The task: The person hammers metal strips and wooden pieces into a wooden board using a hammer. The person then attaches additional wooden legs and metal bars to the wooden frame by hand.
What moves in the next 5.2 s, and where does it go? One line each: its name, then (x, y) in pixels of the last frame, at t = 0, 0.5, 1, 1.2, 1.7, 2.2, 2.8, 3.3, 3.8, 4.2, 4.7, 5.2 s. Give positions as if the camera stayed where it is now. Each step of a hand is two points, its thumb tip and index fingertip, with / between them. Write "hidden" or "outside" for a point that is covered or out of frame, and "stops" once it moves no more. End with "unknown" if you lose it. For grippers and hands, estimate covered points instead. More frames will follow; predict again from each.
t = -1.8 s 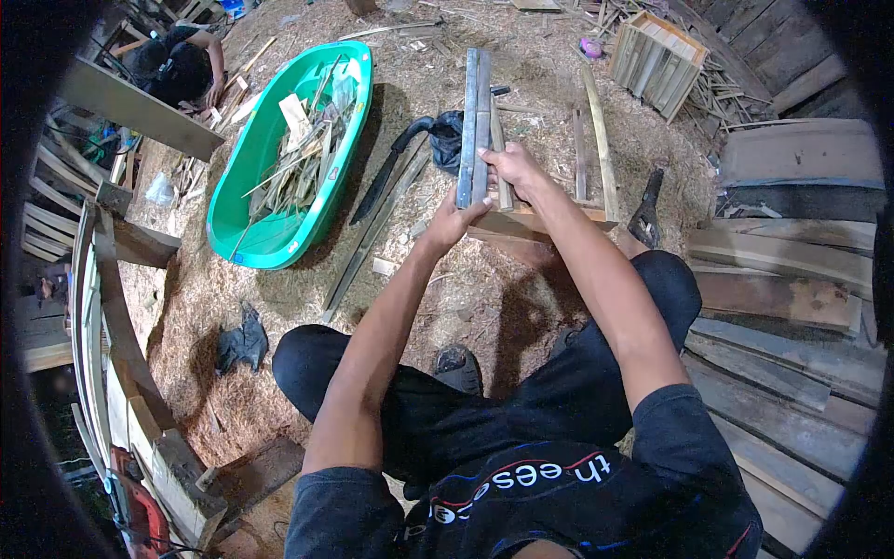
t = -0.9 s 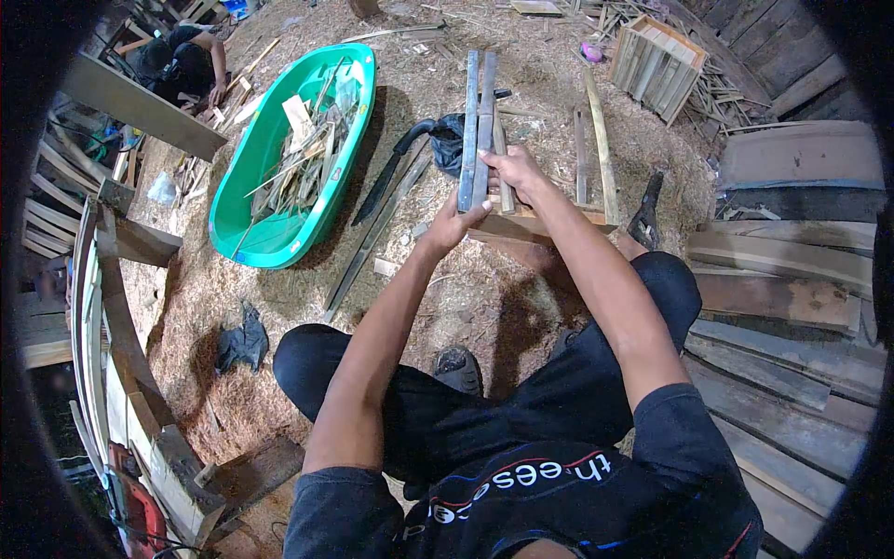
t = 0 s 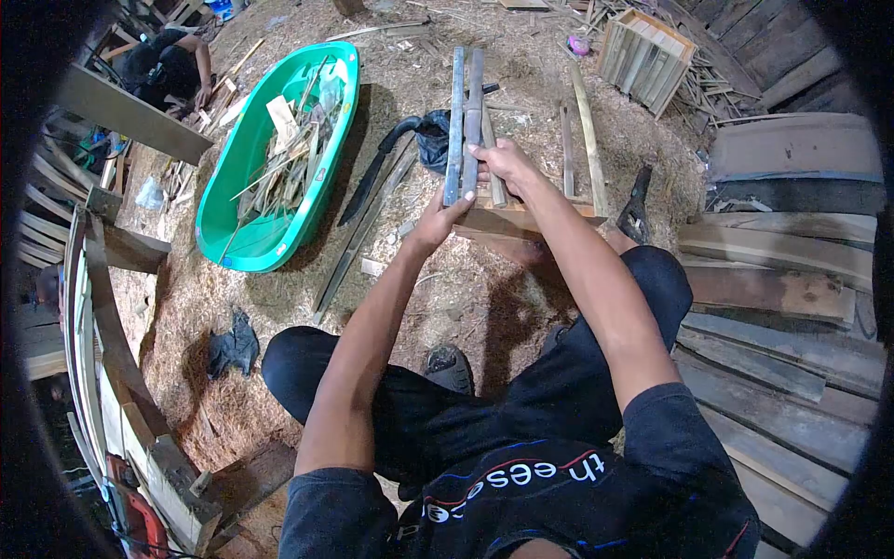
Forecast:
grey wooden slat: (474, 122) (473, 120) (474, 119) (473, 121) (472, 123) (475, 123) (487, 94) (478, 101) (472, 63) (475, 87) (472, 89) (460, 80)
wooden-handled hammer: (490, 140) (491, 138) (491, 138) (491, 139) (494, 141) (493, 141) (507, 118) (524, 102) (608, 30) (550, 99) (536, 126) (535, 130)
left hand: (474, 193)/(472, 176) (475, 198)/(471, 175) (478, 197)/(471, 174) (478, 197)/(473, 177) (477, 200)/(471, 179) (464, 188)/(462, 170) (427, 143)/(426, 143) (430, 87)/(434, 57) (413, 110)/(414, 96) (484, 121)/(486, 115) (458, 86)/(459, 81) (462, 75)/(460, 69)
right hand: (470, 148)/(468, 150) (471, 147)/(469, 149) (472, 145)/(469, 149) (472, 145)/(469, 149) (473, 146)/(471, 151) (469, 154)/(468, 152) (485, 136)/(482, 131) (521, 131)/(518, 125) (603, 64)/(610, 57) (526, 113)/(535, 115) (516, 129)/(500, 123) (521, 133)/(500, 128)

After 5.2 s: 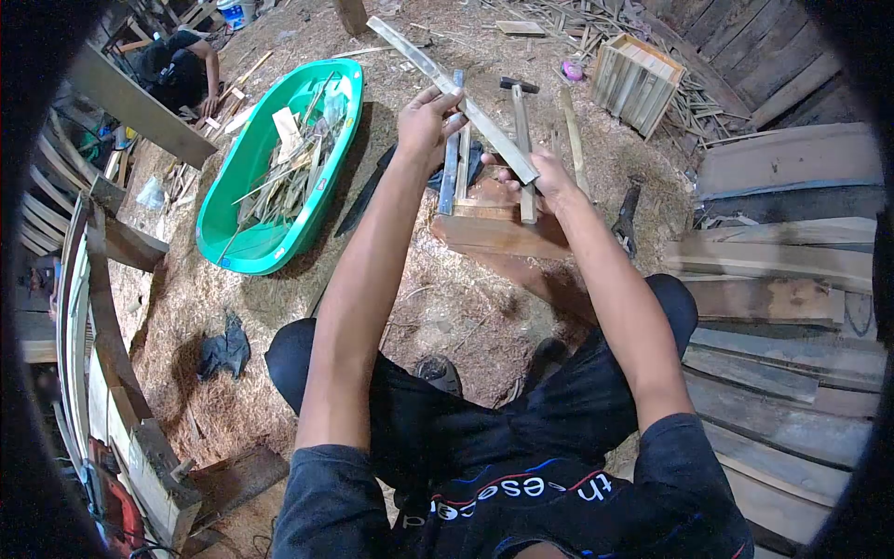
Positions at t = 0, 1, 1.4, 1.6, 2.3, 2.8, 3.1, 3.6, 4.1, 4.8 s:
grey wooden slat: (457, 96) (502, 129) (475, 134) (474, 136) stops
wooden-handled hammer: (524, 144) (512, 158) (494, 165) stops
left hand: (459, 92)/(457, 87) (438, 154)/(443, 159) (457, 184)/(466, 193) (462, 194)/(467, 192) (465, 207)/(467, 197) stops
right hand: (511, 147)/(492, 142) (489, 162)/(490, 163) (475, 175)/(478, 173) (473, 175)/(475, 174) stops

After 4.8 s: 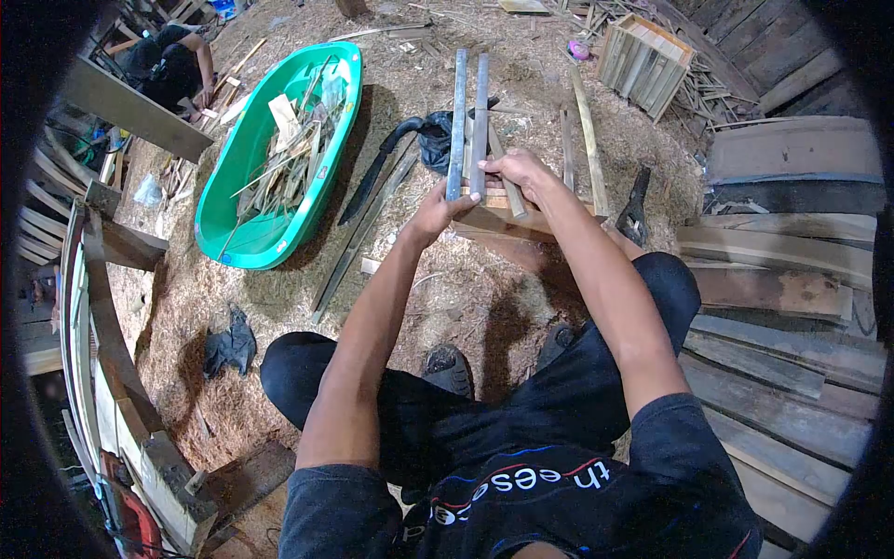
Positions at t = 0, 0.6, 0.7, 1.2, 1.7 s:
wooden-handled hammer: (500, 154) (497, 175) (498, 184) (507, 181) (513, 168)
left hand: (478, 196)/(477, 185) (474, 222)/(476, 205) (471, 234)/(473, 217) (474, 242)/(475, 225) (472, 234)/(474, 218)
right hand: (481, 166)/(480, 163) (478, 186)/(478, 182) (474, 195)/(473, 187) (488, 185)/(488, 186) (488, 173)/(492, 169)

